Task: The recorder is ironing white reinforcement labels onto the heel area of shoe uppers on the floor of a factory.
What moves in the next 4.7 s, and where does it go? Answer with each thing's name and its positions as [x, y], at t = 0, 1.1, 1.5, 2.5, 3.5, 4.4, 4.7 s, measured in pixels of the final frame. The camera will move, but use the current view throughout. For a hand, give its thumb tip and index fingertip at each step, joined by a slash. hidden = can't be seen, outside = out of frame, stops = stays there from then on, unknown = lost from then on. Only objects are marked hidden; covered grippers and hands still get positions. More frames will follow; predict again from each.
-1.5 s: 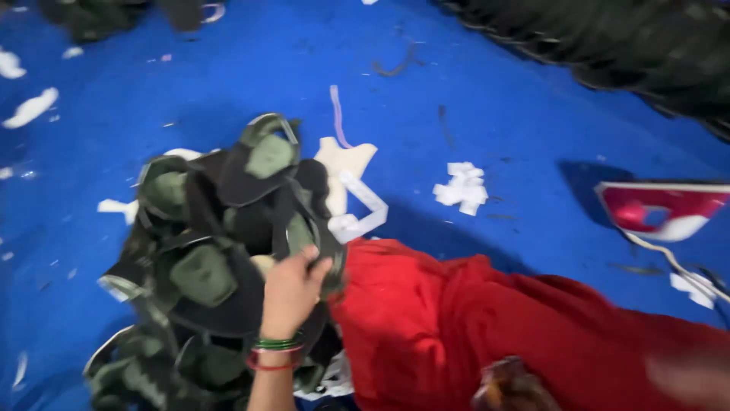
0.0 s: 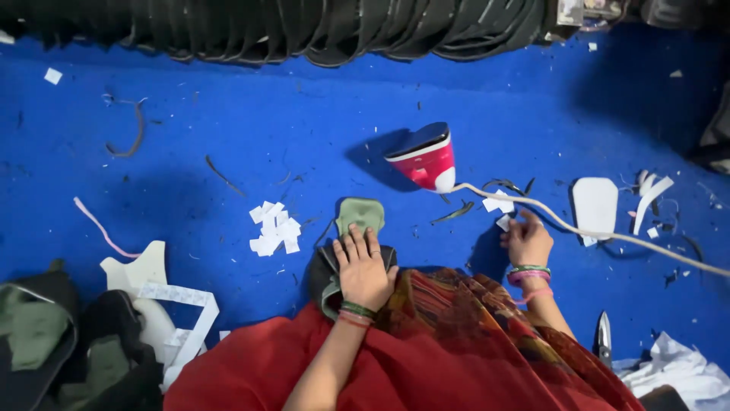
pink and white electric iron: [424, 160] [424, 160] [424, 160] [367, 186] [356, 187] [336, 174] [409, 137]
black shoe upper with green tongue: [351, 257] [344, 255] [346, 256] [341, 250] [348, 245] [347, 238] [318, 242]
small white label: [505, 223] [361, 205] [357, 207] hidden [354, 204] [354, 204] hidden
left hand: [397, 264]/[365, 225] [391, 251]/[363, 221] [387, 240]/[358, 213] [385, 233]/[356, 213] [398, 252]/[366, 224] [380, 234]/[356, 206] [298, 208]/[290, 203]
right hand: [514, 217]/[521, 207] [362, 203]/[338, 184] [366, 205]/[356, 189] [358, 205]/[382, 186] [351, 201]/[373, 174] [338, 161]/[369, 147] [425, 139]/[430, 130]

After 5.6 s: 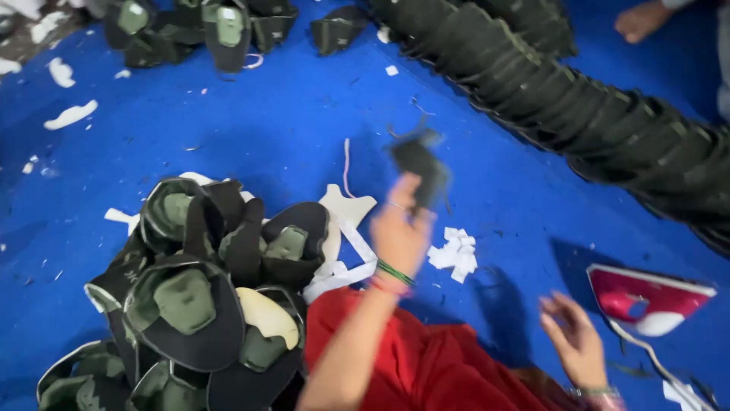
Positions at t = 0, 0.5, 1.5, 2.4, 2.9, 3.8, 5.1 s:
pink and white electric iron: [648, 299] [648, 299] [648, 299] [648, 299] [648, 299] [602, 287] [569, 293]
black shoe upper with green tongue: [419, 169] [560, 288] [518, 320] [529, 321] [519, 323] [515, 322] [508, 319]
left hand: [424, 212]/[414, 183] [531, 276]/[520, 255] [451, 241]/[455, 236] [530, 287]/[538, 275] [501, 304]/[523, 284] [545, 376]/[537, 334] [544, 371]/[536, 327]
right hand: [553, 321]/[560, 298] [586, 320]/[561, 294] [517, 340]/[529, 307] [502, 348]/[535, 294] [592, 340]/[611, 345] [549, 283]/[589, 272] [540, 288]/[568, 270]

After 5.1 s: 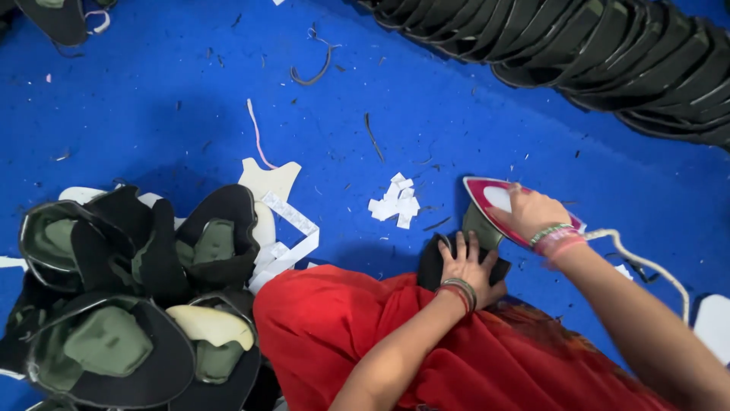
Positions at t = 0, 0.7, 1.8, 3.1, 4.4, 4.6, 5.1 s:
pink and white electric iron: [519, 212] [566, 169] [620, 224] [620, 224] [620, 224] [620, 224] [600, 208]
black shoe upper with green tongue: [217, 237] [217, 237] [454, 224] [476, 243] [477, 254] [475, 258] [471, 256]
small white label: hidden hidden hidden [414, 186] [499, 226] stops
left hand: [506, 290]/[495, 249] [506, 284]/[491, 249] [397, 199]/[410, 178] [410, 186]/[407, 182] [482, 245]/[493, 230] [481, 250]/[492, 225] [478, 241]/[488, 221]
right hand: [492, 213]/[518, 187] [569, 178]/[591, 178] [502, 264]/[544, 209] [466, 266]/[457, 241] [471, 284]/[498, 230] [476, 283]/[497, 234] [579, 231]/[595, 225]

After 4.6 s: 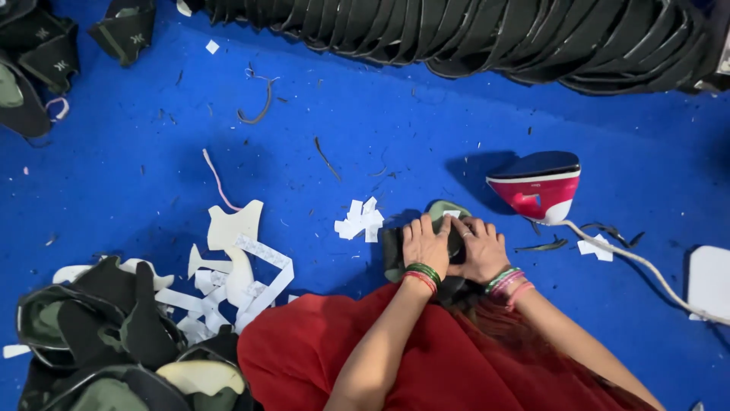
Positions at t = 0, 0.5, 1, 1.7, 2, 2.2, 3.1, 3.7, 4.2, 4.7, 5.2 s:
pink and white electric iron: [536, 186] [525, 175] [496, 217] [490, 221] [473, 213] [493, 211] [477, 213] [514, 184] [540, 164] [544, 180] [544, 180]
black shoe upper with green tongue: [439, 249] [435, 248] [426, 245] [427, 250] [426, 247] [432, 248] [429, 246] [261, 98] hidden hidden hidden
black shoe upper with green tongue: [146, 314] [146, 314] [146, 314] [146, 314] [146, 314] [146, 314] [146, 314] [146, 314] [113, 332] [398, 282] [444, 209]
small white label: [452, 213] [450, 211] hidden hidden hidden hidden hidden [217, 98] hidden hidden hidden
left hand: [443, 240]/[447, 213] [438, 231]/[444, 209] [439, 230]/[441, 208] [467, 279]/[454, 245] [466, 274]/[452, 239] [474, 271]/[459, 236] [471, 268]/[445, 227] [268, 164]/[251, 150] [174, 325]/[120, 326] [389, 299]/[393, 242] [409, 236]/[357, 199]
right hand: [449, 272]/[458, 219] [526, 199]/[543, 188] [480, 234]/[500, 199] [468, 223]/[494, 195] [454, 221]/[476, 190] [471, 226]/[487, 196] [459, 207]/[485, 185] unknown

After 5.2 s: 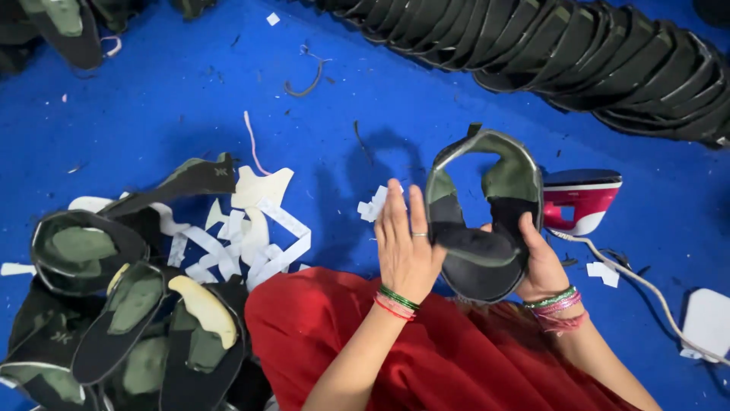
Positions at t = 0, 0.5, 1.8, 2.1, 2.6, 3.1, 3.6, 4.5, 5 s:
pink and white electric iron: [582, 201] [582, 201] [582, 201] [582, 201] [582, 201] [582, 201] [579, 210] [541, 216] [543, 223]
black shoe upper with green tongue: [484, 217] [458, 297] [452, 267] [451, 268] [449, 268] [450, 272] [451, 269] [457, 265] [461, 262]
small white label: hidden hidden [526, 264] [502, 259] [499, 231] [494, 230] [495, 225] [495, 225] hidden
left hand: [455, 231]/[413, 186] [485, 273]/[457, 281] [482, 294]/[481, 258] [485, 293]/[482, 260] [489, 295]/[484, 259] [501, 270]/[486, 234] [496, 271]/[484, 233] [503, 304]/[488, 257] [509, 294]/[493, 251]
right hand: [525, 215]/[489, 220] [552, 275]/[553, 278] [518, 270]/[523, 273] [496, 264]/[496, 260] [502, 234]/[495, 225] [496, 233]/[497, 229] [570, 231]/[596, 230] [499, 230]/[533, 212] [509, 241]/[534, 216]

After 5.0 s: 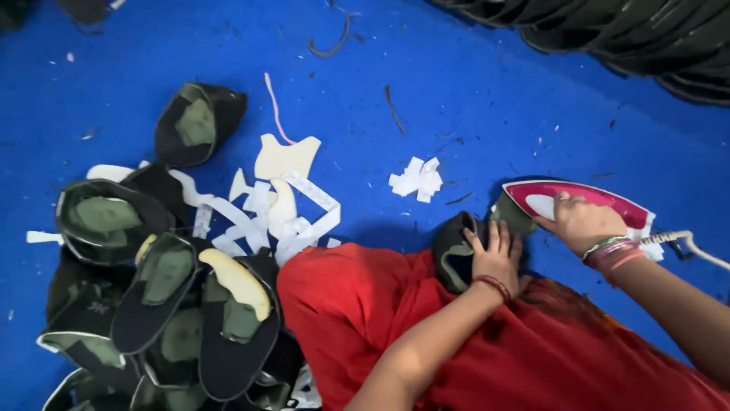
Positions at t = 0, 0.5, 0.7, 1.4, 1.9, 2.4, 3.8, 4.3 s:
pink and white electric iron: [576, 207] [566, 205] [554, 207] [589, 156] [610, 196] [608, 190] stops
black shoe upper with green tongue: [197, 123] [197, 123] [197, 123] [197, 123] [195, 127] [462, 168] [468, 240] [468, 243]
small white label: hidden hidden hidden hidden hidden hidden [630, 265] [516, 229]
left hand: [529, 279]/[515, 233] [528, 280]/[516, 233] [522, 279]/[513, 236] [293, 45]/[266, 15] [247, 134]/[240, 126] [465, 154]/[455, 125] [513, 254]/[495, 220] [496, 268]/[490, 232]
right hand: [535, 223]/[564, 197] [523, 212]/[557, 186] [522, 205]/[558, 183] [603, 171]/[616, 176] [622, 225]/[641, 210] [462, 227]/[491, 161] [628, 270]/[638, 274] [525, 233]/[527, 226]

